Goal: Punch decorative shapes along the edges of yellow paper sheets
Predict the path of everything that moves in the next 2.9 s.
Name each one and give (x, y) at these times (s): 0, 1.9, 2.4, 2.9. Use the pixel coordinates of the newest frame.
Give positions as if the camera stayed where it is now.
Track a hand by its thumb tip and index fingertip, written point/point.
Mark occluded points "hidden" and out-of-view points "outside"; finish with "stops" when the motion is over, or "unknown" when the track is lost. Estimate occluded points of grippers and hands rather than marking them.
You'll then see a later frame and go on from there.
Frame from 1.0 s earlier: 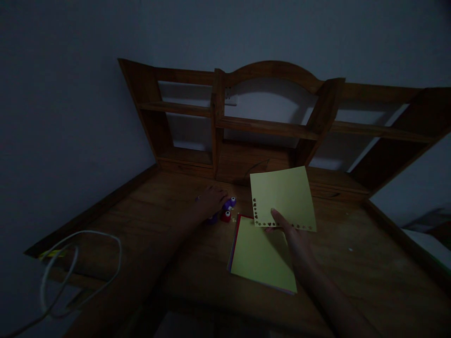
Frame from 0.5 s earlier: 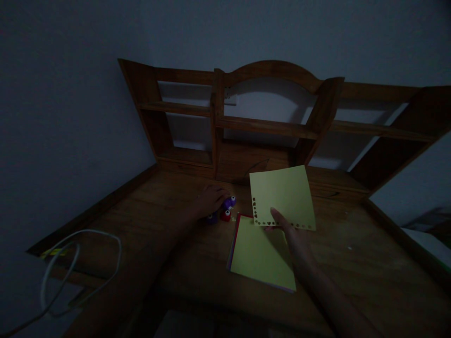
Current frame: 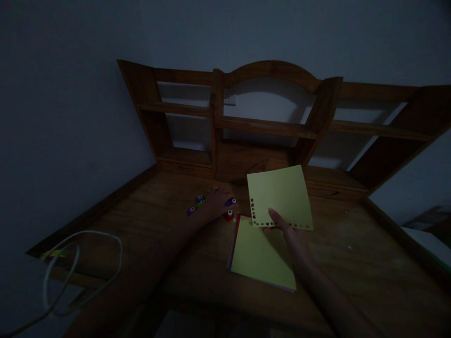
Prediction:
purple craft punch: (231, 202) (242, 202) stops
left hand: (237, 206)/(235, 201) (246, 207)/(251, 198) (245, 209)/(249, 198) (244, 208)/(247, 198)

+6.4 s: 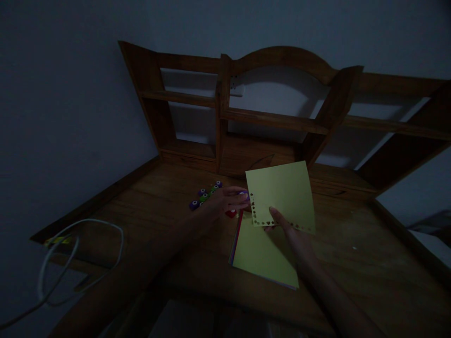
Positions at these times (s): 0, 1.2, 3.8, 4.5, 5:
purple craft punch: (244, 197) (230, 185) (238, 205) stops
left hand: (246, 198)/(248, 192) (235, 184)/(234, 182) (249, 188)/(252, 185) (242, 184)/(244, 190) (244, 191)/(251, 186)

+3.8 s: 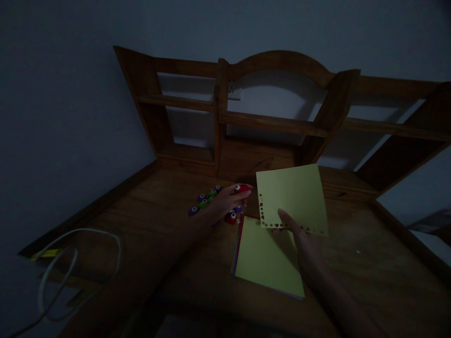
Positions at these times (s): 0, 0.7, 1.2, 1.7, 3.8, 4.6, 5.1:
yellow paper sheet with punched edges: (292, 198) (291, 198) (290, 198) (289, 198) (280, 202) stops
red craft punch: (242, 190) (242, 192) (248, 193) (251, 195) hidden hidden (250, 199)
left hand: (250, 193)/(252, 189) (242, 188)/(244, 195) (245, 197)/(252, 191) (243, 197)/(249, 194) unknown
right hand: (285, 213)/(282, 225) (285, 213)/(282, 221) (284, 214)/(280, 221) (285, 213)/(279, 230) (277, 217)/(275, 237) stops

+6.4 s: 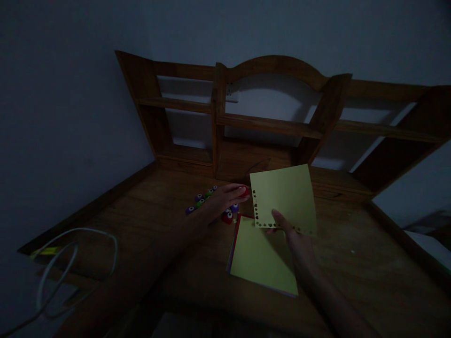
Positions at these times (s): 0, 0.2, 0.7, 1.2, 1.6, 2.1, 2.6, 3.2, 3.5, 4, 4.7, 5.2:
yellow paper sheet with punched edges: (283, 198) (283, 198) (286, 197) (285, 198) (285, 198) (285, 198) (285, 198) (282, 199) (279, 200) (276, 201) stops
right hand: (279, 213)/(272, 229) (279, 213)/(273, 230) (280, 212)/(276, 227) (281, 213)/(276, 228) (280, 212)/(276, 229) (280, 213)/(275, 229) (280, 214)/(275, 229) (277, 214)/(273, 230) (275, 214)/(271, 233) (273, 215)/(270, 235) stops

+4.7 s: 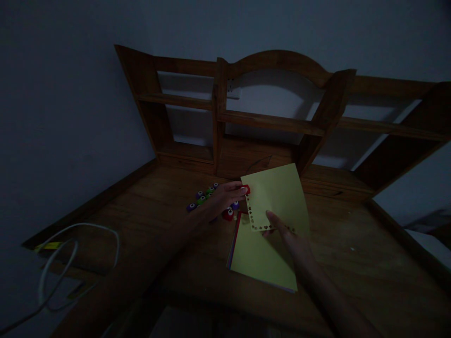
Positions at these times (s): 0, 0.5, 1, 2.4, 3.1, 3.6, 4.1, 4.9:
red craft punch: (245, 190) (245, 190) hidden (240, 184) (236, 186) (233, 184) (228, 195) (231, 192)
right hand: (272, 213)/(270, 234) (272, 212)/(269, 235) (271, 213)/(268, 234) (281, 209)/(284, 207) stops

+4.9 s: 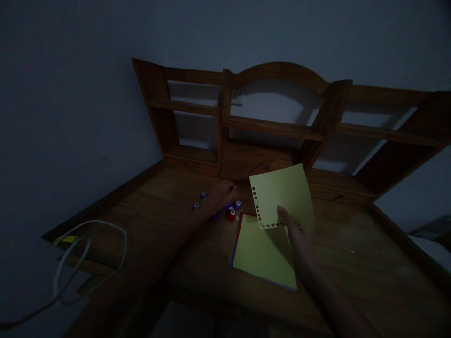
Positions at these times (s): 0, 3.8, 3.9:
left hand: (234, 188)/(234, 190) (238, 192)/(242, 190) (242, 196)/(245, 191)

